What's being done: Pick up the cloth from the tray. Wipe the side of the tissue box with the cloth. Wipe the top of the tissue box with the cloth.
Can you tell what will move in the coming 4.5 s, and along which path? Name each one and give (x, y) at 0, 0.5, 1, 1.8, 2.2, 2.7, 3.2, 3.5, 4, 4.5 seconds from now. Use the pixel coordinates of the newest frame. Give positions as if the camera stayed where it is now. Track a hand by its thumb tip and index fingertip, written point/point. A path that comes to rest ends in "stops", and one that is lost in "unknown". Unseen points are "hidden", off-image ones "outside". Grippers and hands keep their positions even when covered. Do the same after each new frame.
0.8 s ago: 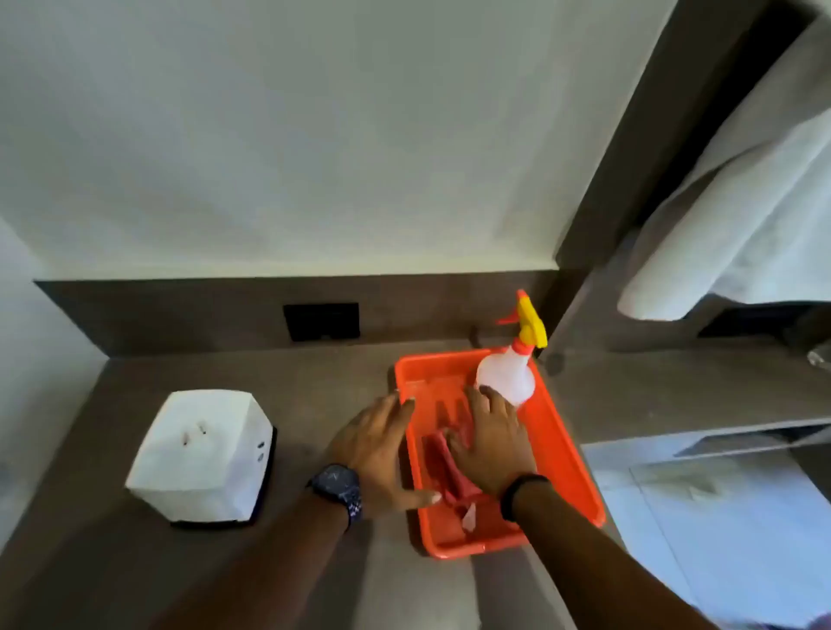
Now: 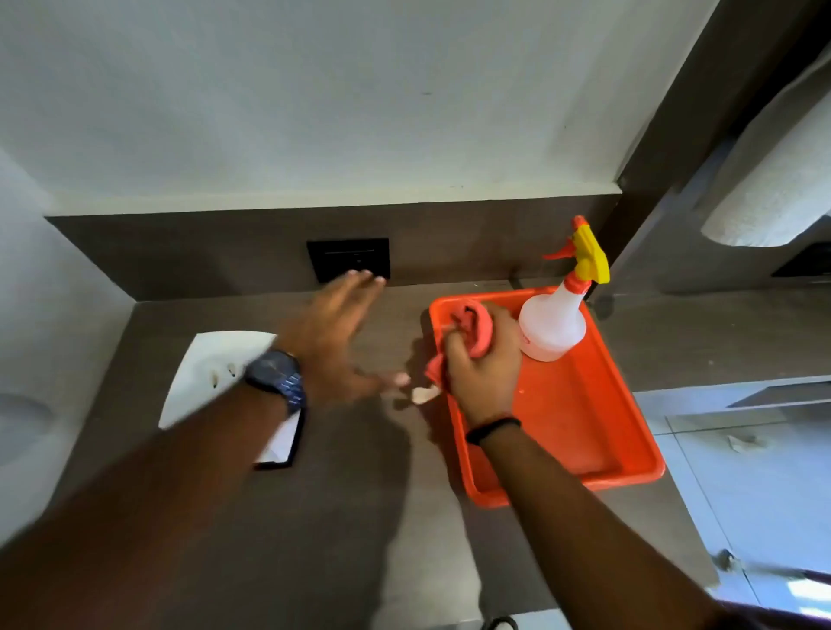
pink-red cloth: (467, 338) (287, 370) (287, 363) (277, 402) (290, 369) (286, 367) (286, 361) (272, 372) (304, 406) (198, 357)
white tissue box: (223, 387) (228, 402) (227, 402) (228, 397) (227, 399) (227, 398) (228, 397) (226, 398) (238, 398) (200, 416)
left hand: (409, 377)/(379, 279) (238, 453)/(258, 319) (241, 450)/(260, 328) (244, 449)/(261, 326) (243, 448)/(262, 322) (243, 447)/(261, 316) (245, 446)/(261, 316) (244, 444)/(259, 314) (264, 442)/(258, 312) (226, 448)/(161, 311)
right hand: (451, 334)/(459, 316) (285, 346)/(281, 348) (285, 339)/(286, 334) (279, 373)/(276, 370) (287, 345)/(283, 340) (282, 348)/(281, 344) (285, 342)/(282, 336) (275, 344)/(272, 339) (318, 362)/(304, 381) (174, 364)/(213, 336)

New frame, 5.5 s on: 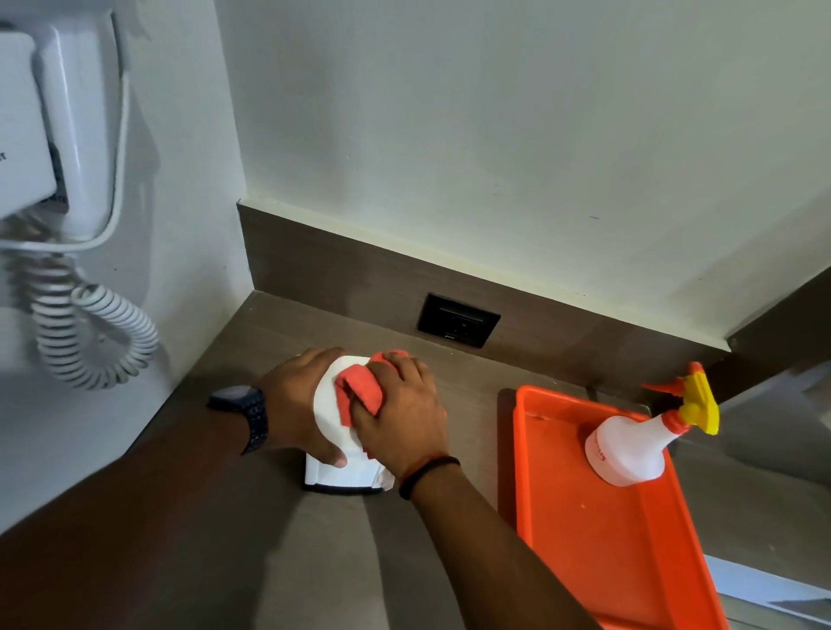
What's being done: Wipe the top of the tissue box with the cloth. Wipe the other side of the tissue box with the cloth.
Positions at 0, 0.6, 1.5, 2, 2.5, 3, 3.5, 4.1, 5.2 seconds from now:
pink-red cloth: (364, 387) (365, 381) (478, 421) (458, 459) (380, 445) (373, 451) (377, 445) (379, 426) (391, 435)
white tissue box: (343, 429) (342, 428) (373, 431) (371, 430) (361, 422) stops
left hand: (351, 465)/(361, 356) (351, 459)/(359, 353) (383, 466)/(398, 369) (392, 474)/(393, 344) (346, 475)/(389, 370) (356, 470)/(387, 366) (361, 472)/(384, 364) stops
right hand: (348, 391)/(365, 370) (354, 385)/(372, 364) (482, 409)/(486, 401) (462, 452)/(469, 446) (401, 414)/(396, 401) (386, 433)/(399, 405) (391, 419)/(391, 400) (396, 401)/(387, 390) (419, 396)/(390, 414)

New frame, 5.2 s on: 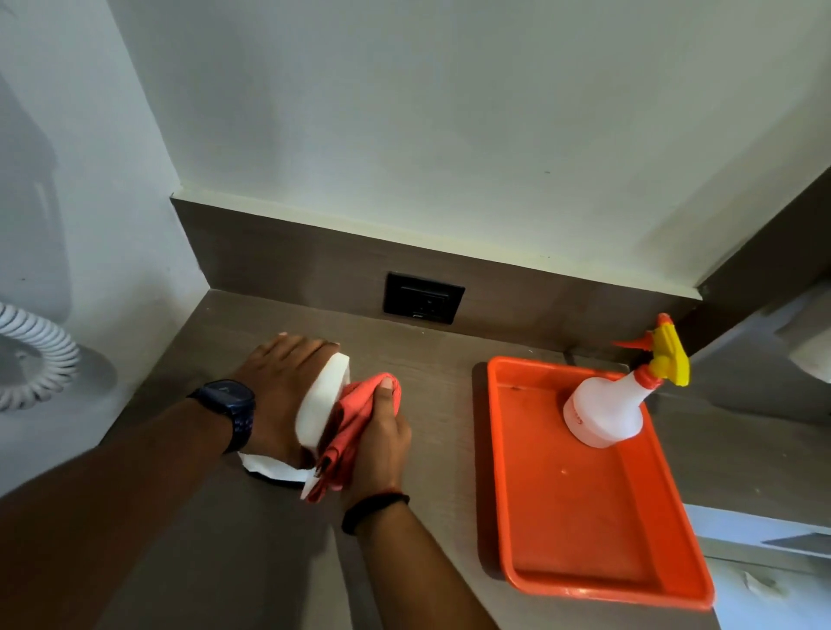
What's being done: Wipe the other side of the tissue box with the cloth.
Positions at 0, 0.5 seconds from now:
pink-red cloth: (351, 423) (569, 433)
left hand: (319, 463)/(336, 354) (534, 473)/(517, 386)
right hand: (377, 380)/(348, 401) (595, 393)/(573, 413)

